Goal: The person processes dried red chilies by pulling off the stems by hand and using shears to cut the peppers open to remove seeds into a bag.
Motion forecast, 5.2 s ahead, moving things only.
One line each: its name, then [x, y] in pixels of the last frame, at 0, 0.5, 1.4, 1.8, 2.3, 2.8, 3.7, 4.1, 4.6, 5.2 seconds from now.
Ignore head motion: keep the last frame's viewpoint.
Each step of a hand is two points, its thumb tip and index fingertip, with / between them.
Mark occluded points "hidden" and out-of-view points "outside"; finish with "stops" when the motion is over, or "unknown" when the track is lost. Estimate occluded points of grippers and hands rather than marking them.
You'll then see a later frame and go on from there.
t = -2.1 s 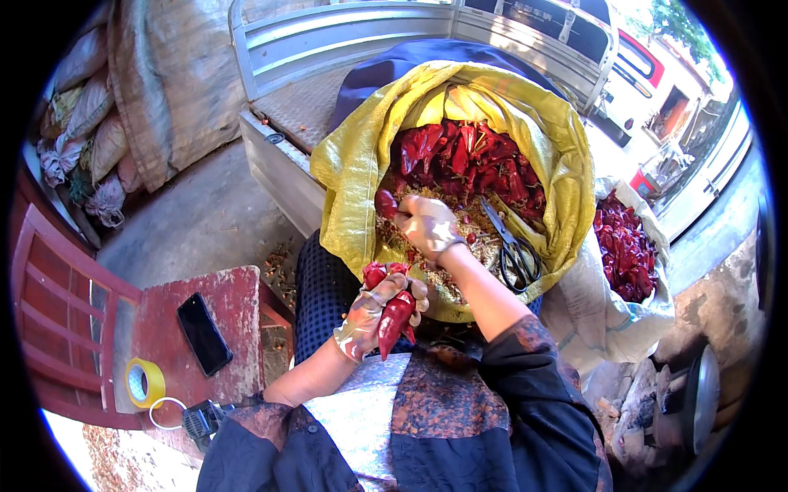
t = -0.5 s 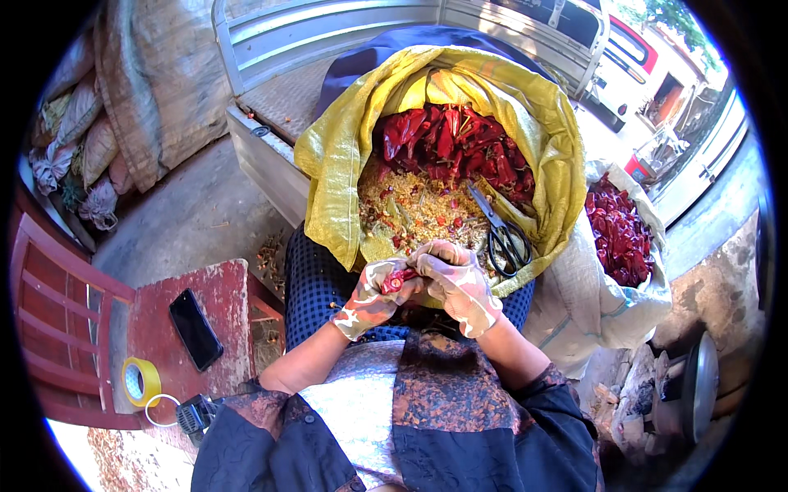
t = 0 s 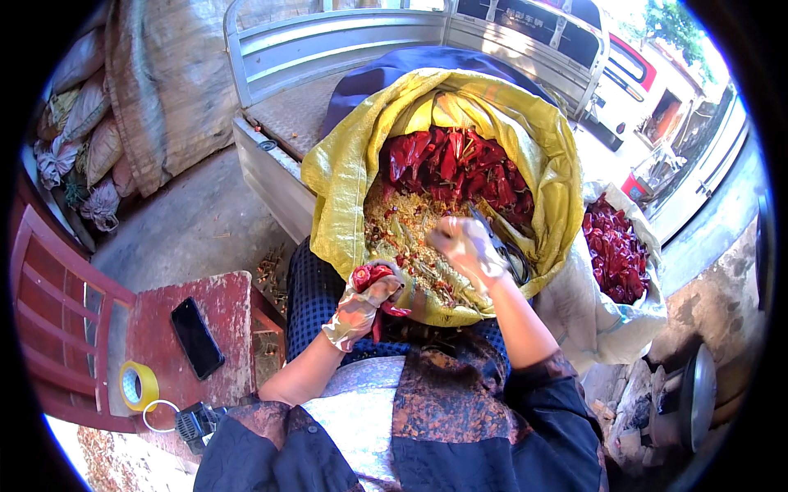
bunch of dried red chilies: [376, 289] [368, 283] [392, 273] [398, 274] [411, 291] [416, 284] [415, 285] [414, 291] [420, 286] [401, 283]
black-handled metal shears: [500, 246] [500, 246] [500, 246] [500, 246] [500, 246] [496, 246] [489, 304] [485, 333] [472, 337] [505, 272]
left hand: [387, 281]/[386, 284] [378, 265]/[381, 266] [410, 285]/[408, 258] [404, 291]/[410, 268] [424, 277]/[432, 270] [418, 286]/[428, 271] [426, 285]/[431, 269] [424, 299]/[430, 282] [428, 292]/[437, 272] [403, 274]/[409, 266]
right hand: [424, 240]/[431, 244] [425, 208]/[431, 218] [426, 278]/[430, 261] [415, 282]/[410, 277] [441, 282]/[436, 267] [498, 270]/[508, 252] [482, 336]/[507, 304] [484, 347]/[475, 358] [497, 339]/[459, 376] [503, 298]/[525, 279]

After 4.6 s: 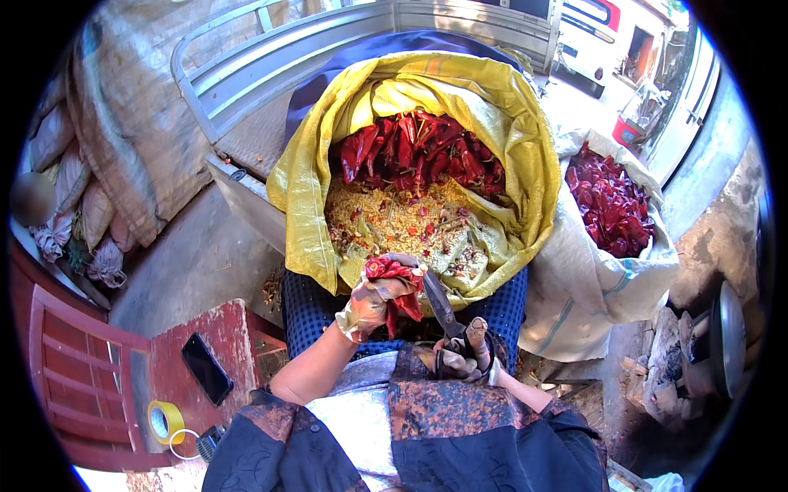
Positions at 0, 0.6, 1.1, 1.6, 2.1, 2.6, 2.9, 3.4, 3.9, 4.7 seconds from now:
bunch of dried red chilies: [394, 282] [373, 282] [374, 278] [384, 240] [477, 189] hidden hidden hidden hidden hidden
black-handled metal shears: [451, 326] [485, 250] [467, 235] stops
white woven sack of red chilies: [606, 236] [606, 236] [606, 236] [606, 236] [606, 236] [606, 236] [606, 236] [603, 247] [608, 251] [597, 253]
left hand: [402, 287]/[410, 264] [372, 274]/[378, 264] [368, 255]/[378, 250] [360, 222]/[394, 223] [471, 201]/[490, 186] [512, 206]/[531, 213] [481, 235]/[509, 243] [463, 258]/[487, 261] [467, 288]/[484, 294] [466, 309]/[483, 314]
right hand: [482, 323]/[450, 366] [489, 276]/[509, 252] [465, 250]/[476, 230] [389, 277]/[402, 220] [473, 226]/[488, 178] [618, 209]/[633, 189] [616, 227]/[622, 214] [585, 255]/[594, 258] [576, 296]/[580, 291] [641, 258]/[669, 249]

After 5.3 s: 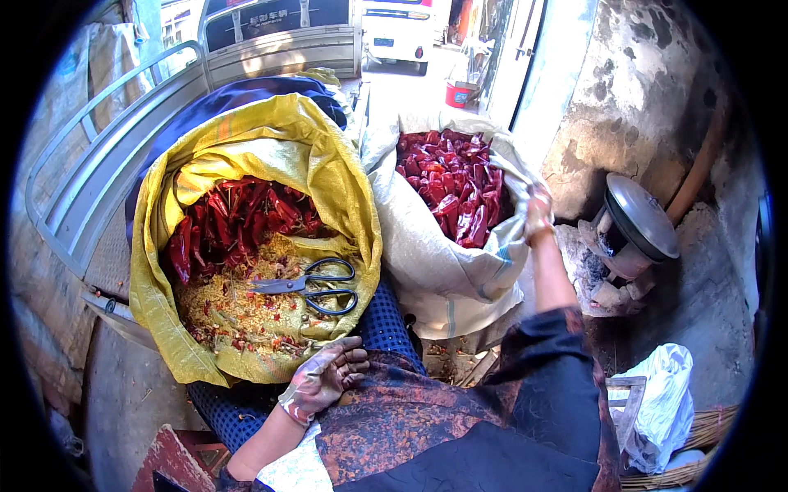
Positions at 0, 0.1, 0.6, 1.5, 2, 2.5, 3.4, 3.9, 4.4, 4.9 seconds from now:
white woven sack of red chilies: [456, 221] [467, 219] [475, 224] [457, 215] stops
small bunch of dried red chilies: hidden hidden hidden hidden hidden hidden hidden [237, 258] [252, 328] [258, 335]
left hand: [333, 348]/[354, 342] [342, 350]/[362, 344] [348, 352]/[367, 346] [332, 351]/[353, 345] [332, 353]/[355, 347] [336, 356]/[358, 352] [332, 358]/[360, 346] [289, 355]/[315, 340] [237, 335]/[254, 320] [255, 329]/[261, 314]
right hand: [531, 186]/[527, 182] [561, 214]/[558, 207] [591, 228]/[588, 228] [487, 216]/[497, 198] [470, 195]/[474, 168] [445, 181]/[450, 166] [254, 227]/[233, 218] [247, 262]/[226, 260] [276, 342]/[247, 334] [258, 316]/[252, 303]

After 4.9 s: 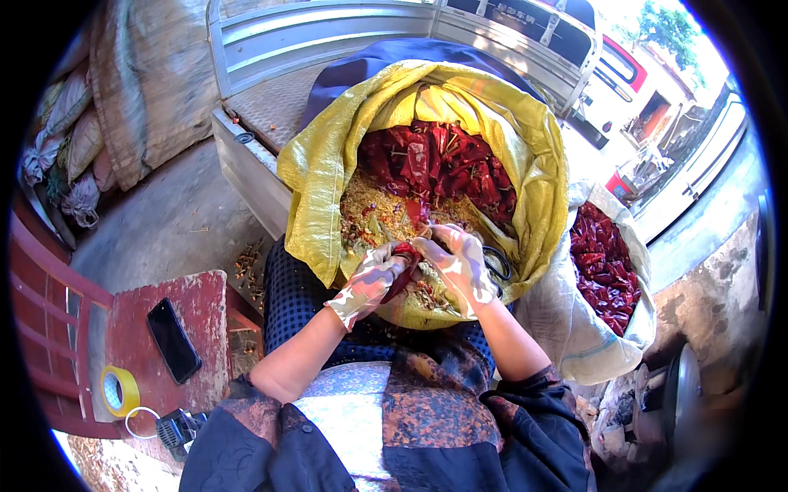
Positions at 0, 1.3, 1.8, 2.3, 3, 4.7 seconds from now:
small bunch of dried red chilies: [401, 267] [386, 249] [404, 253] [402, 263] [393, 300] [368, 280]
left hand: [406, 260]/[416, 252] [398, 269]/[398, 239] [415, 270]/[410, 238] [408, 286]/[414, 252] [406, 318]/[420, 299] [381, 273]/[393, 270]
right hand: [418, 252]/[419, 238] [455, 237]/[455, 245] [446, 263]/[447, 270] [431, 276]/[425, 260] [413, 291]/[412, 285] [447, 216]/[434, 209]

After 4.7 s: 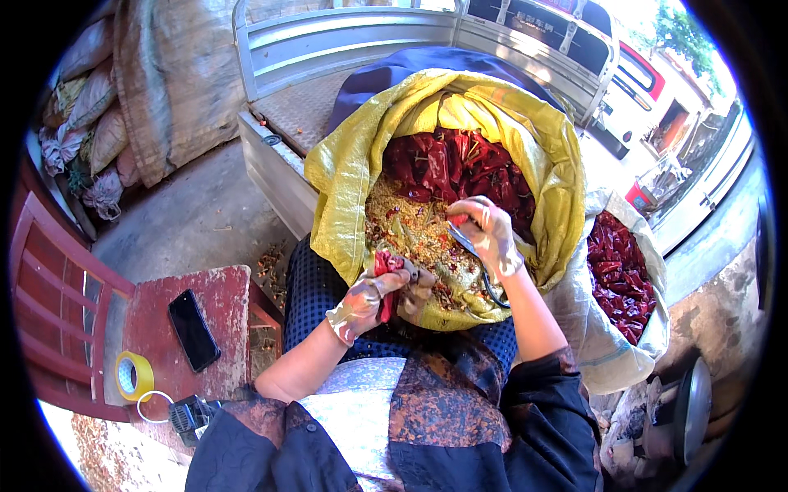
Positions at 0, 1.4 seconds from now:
right hand: [466, 221]/[454, 214] [416, 194]/[420, 184]

